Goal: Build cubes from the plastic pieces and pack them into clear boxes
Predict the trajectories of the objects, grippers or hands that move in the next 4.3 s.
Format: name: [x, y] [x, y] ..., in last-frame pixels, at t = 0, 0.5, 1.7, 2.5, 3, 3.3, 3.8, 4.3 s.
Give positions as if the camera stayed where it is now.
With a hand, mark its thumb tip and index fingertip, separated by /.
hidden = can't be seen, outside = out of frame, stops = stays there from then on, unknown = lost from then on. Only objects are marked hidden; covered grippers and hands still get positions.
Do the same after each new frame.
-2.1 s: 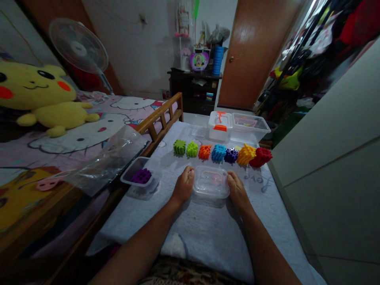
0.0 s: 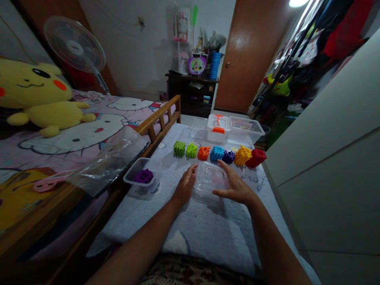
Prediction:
small clear box lid with handle: [212, 177] [247, 177] [246, 189] stops
left hand: [194, 173]/[197, 167] [200, 179]/[198, 166] [183, 156]/[186, 145] [175, 154]/[182, 145] [176, 156]/[182, 148] [177, 156]/[182, 148] [175, 154]/[180, 146] [175, 151]/[179, 145]
right hand: [213, 191]/[216, 161] [246, 188]/[253, 167] [221, 185]/[230, 166] [223, 187]/[238, 166] [213, 194]/[230, 168] [211, 197]/[226, 168] stops

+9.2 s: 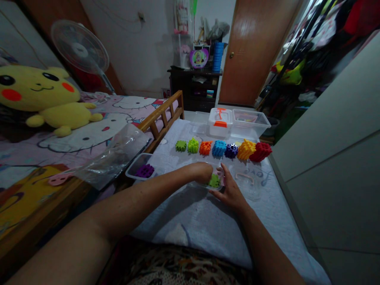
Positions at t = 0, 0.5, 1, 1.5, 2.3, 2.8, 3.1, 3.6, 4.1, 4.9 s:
stack of green plastic pieces: [180, 146] [180, 146] [180, 146] [183, 147] [182, 147] [186, 149] [202, 174] [203, 177] stops
left hand: [210, 181]/[208, 180] [210, 182]/[210, 178] [179, 145]/[184, 139] [177, 153]/[182, 147] [179, 154]/[182, 148] [180, 156]/[187, 147] [195, 179]/[203, 170] [195, 179]/[203, 171] [194, 179]/[204, 176] [194, 180]/[207, 173]

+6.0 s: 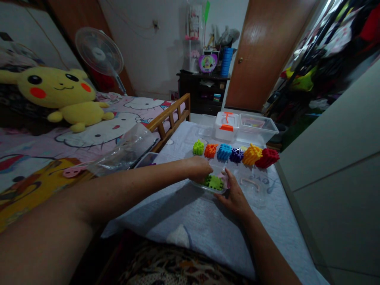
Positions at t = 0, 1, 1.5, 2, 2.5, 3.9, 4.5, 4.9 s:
small clear box lid with handle: [252, 189] [248, 187] [252, 181] [208, 175] stops
left hand: [202, 181]/[207, 176] [190, 169]/[193, 166] [192, 170]/[194, 167] [192, 170]/[194, 168] [195, 170]/[193, 166] [198, 174]/[197, 166] stops
right hand: [216, 192]/[225, 168] [248, 198]/[250, 175] [250, 191]/[257, 169] [208, 190]/[208, 169] [207, 190]/[207, 170] [221, 183]/[227, 172] [222, 183]/[226, 171] [221, 183]/[224, 169]

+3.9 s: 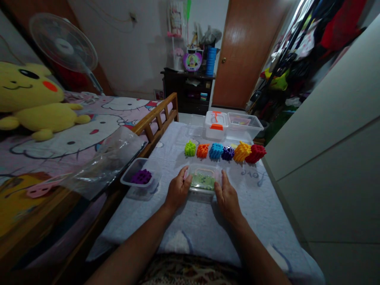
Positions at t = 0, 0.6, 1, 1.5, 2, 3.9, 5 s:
clear plastic box with pink latches: [203, 183] [203, 184] [204, 182] [203, 179] [173, 147] [162, 150] hidden
small clear box lid with handle: [203, 177] [203, 177] [203, 176] [204, 174] [173, 141] [162, 146] hidden
stack of green plastic pieces: [208, 183] [208, 183] [208, 183] [210, 180] [181, 147] [166, 148] hidden
stack of green plastic pieces: [197, 181] [197, 181] [197, 181] [197, 178] [168, 147] [160, 153] hidden
left hand: [192, 176]/[191, 168] [191, 177]/[189, 166] [191, 177]/[189, 166] [191, 172]/[193, 172] [162, 142]/[161, 140] [153, 148]/[150, 145] [189, 129]/[189, 125]
right hand: [216, 183]/[220, 170] [217, 183]/[219, 170] [216, 183]/[218, 168] [217, 177]/[220, 172] [187, 139]/[187, 137] [165, 152]/[173, 141] unknown

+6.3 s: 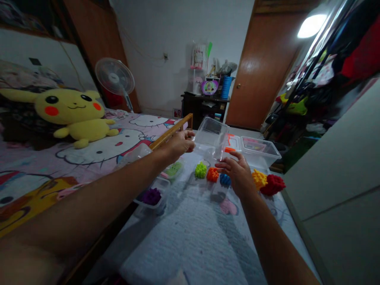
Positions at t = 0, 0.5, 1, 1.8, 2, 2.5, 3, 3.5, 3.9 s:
clear rectangular plastic tub: [211, 138] [225, 219] [226, 220] [220, 215] [221, 213] [216, 217] [217, 218] [216, 213] [214, 214]
clear rectangular tub lid: [211, 135] [227, 215] [229, 215] [221, 210] [221, 208] [216, 211] [232, 226] [277, 211] [259, 217]
left hand: [196, 146]/[197, 136] [207, 214]/[212, 200] [206, 198]/[202, 191] [203, 202]/[199, 193] [201, 200]/[197, 191] [196, 199]/[193, 188] [211, 210]/[208, 198] [209, 234]/[220, 229] [199, 223]/[208, 227]
right hand: [224, 157]/[228, 152] [254, 223]/[253, 229] [252, 238]/[257, 250] [252, 224]/[251, 219] [250, 225]/[248, 218] [247, 219]/[244, 212] [270, 226]/[261, 217] [304, 231]/[303, 224] [269, 233]/[259, 220]

